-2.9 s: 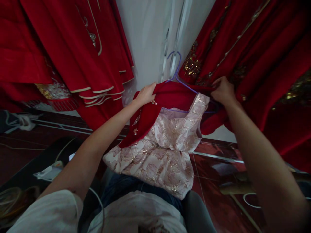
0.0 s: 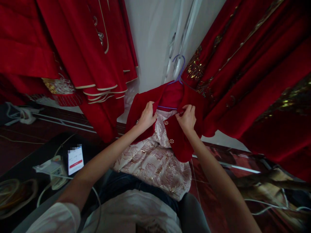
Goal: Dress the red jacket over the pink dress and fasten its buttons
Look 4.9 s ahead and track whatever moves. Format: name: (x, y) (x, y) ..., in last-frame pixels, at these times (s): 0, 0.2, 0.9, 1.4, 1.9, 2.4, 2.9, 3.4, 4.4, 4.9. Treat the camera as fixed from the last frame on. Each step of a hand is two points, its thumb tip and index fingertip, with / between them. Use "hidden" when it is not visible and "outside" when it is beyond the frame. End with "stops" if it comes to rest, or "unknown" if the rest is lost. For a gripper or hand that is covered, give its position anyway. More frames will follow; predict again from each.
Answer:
red jacket with flower clasps: (168, 113) (168, 114) (168, 118) stops
left hand: (155, 112)/(156, 105) (154, 116)/(156, 106) (163, 111)/(160, 108) (166, 112)/(164, 110) (168, 112)/(169, 111) (170, 113)/(170, 114) (155, 118)/(158, 117) (155, 123)/(156, 120) (154, 124)/(146, 118) (145, 115)/(148, 118)
right hand: (179, 113)/(184, 109) (179, 115)/(184, 111) (169, 115)/(174, 111) (170, 111)/(172, 111) (171, 110)/(174, 109) (172, 111)/(176, 108) (165, 127)/(169, 120) (168, 128)/(172, 124) (165, 128)/(169, 121) (155, 126)/(161, 123)

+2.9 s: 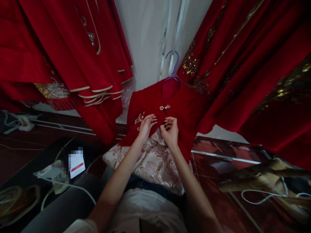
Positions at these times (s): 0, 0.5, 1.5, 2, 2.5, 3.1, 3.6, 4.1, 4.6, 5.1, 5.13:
left hand: (152, 116)/(155, 115) (152, 121)/(154, 117) (151, 122)/(144, 116) (142, 114)/(145, 116) (144, 113)/(143, 113) (146, 113)/(145, 112) (145, 117)/(145, 113) (145, 141)/(140, 127) (156, 135)/(159, 132) (149, 137)/(150, 132) (147, 136)/(148, 130)
right hand: (162, 124)/(166, 117) (166, 125)/(170, 120) (161, 125)/(166, 118) (152, 124)/(158, 120) (150, 116)/(151, 114) (148, 112)/(149, 111) (150, 115)/(150, 114) (156, 137)/(159, 132) (160, 131)/(164, 128) (151, 131)/(155, 129) (151, 132)/(155, 129)

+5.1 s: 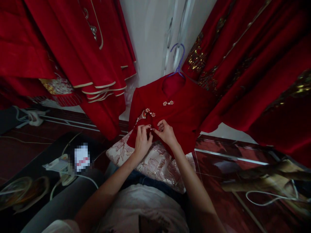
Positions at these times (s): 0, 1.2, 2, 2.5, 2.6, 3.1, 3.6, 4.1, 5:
red jacket with flower clasps: (167, 113) (167, 114) (168, 114) (168, 114) (168, 114) (169, 115) (170, 115) (171, 115) (172, 91)
left hand: (150, 133)/(151, 128) (151, 129)/(151, 126) (151, 130)/(152, 126) (152, 130)/(153, 129) (152, 127)/(153, 126) (151, 114)/(153, 114) (165, 106)/(168, 102) (172, 105)/(172, 104) unknown
right hand: (154, 129)/(158, 126) (155, 126)/(155, 125) (158, 130)/(158, 127) (155, 130)/(157, 128) (155, 129)/(158, 128) (159, 132)/(162, 130) (166, 139)/(166, 135) (174, 131)/(171, 126) (202, 88)/(208, 91)

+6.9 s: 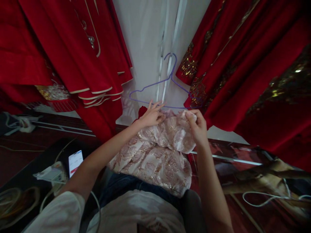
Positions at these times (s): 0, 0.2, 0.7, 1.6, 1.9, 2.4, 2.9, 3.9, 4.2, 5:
red jacket with flower clasps: (141, 113) (141, 113) (141, 113) (141, 113) (141, 113) (141, 113) (141, 113) (129, 126) (119, 111) (149, 115)
left hand: (163, 118)/(161, 119) (166, 120)/(163, 122) (162, 123)/(160, 126) (166, 125)/(163, 127) (164, 117)/(164, 121) (122, 105)/(124, 109) (121, 100)/(124, 103) (134, 114)/(133, 117) (128, 80)/(129, 85) (163, 81)/(161, 84)
right hand: (188, 115)/(186, 117) (203, 113)/(200, 115) (229, 119)/(228, 119) (210, 99)/(208, 99) (198, 96)/(198, 100) (201, 94)/(204, 105) (202, 94)/(203, 103) (199, 95)/(202, 106) (200, 94)/(202, 105) (187, 101)/(187, 101)

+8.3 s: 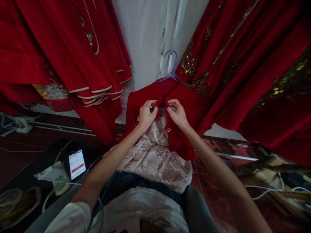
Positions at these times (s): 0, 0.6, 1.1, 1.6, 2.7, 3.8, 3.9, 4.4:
left hand: (155, 107)/(157, 102) (159, 111)/(158, 108) (162, 112)/(162, 110) (163, 112)/(164, 111) (154, 119)/(157, 125) (146, 119)/(142, 115) (145, 119)/(142, 115) (145, 118)/(144, 114)
right hand: (168, 108)/(169, 103) (164, 110)/(165, 105) (166, 109)/(165, 107) (166, 110)/(166, 105) (165, 129)/(168, 125) (164, 124)/(171, 123) (161, 125)/(170, 122) (161, 122)/(172, 122)

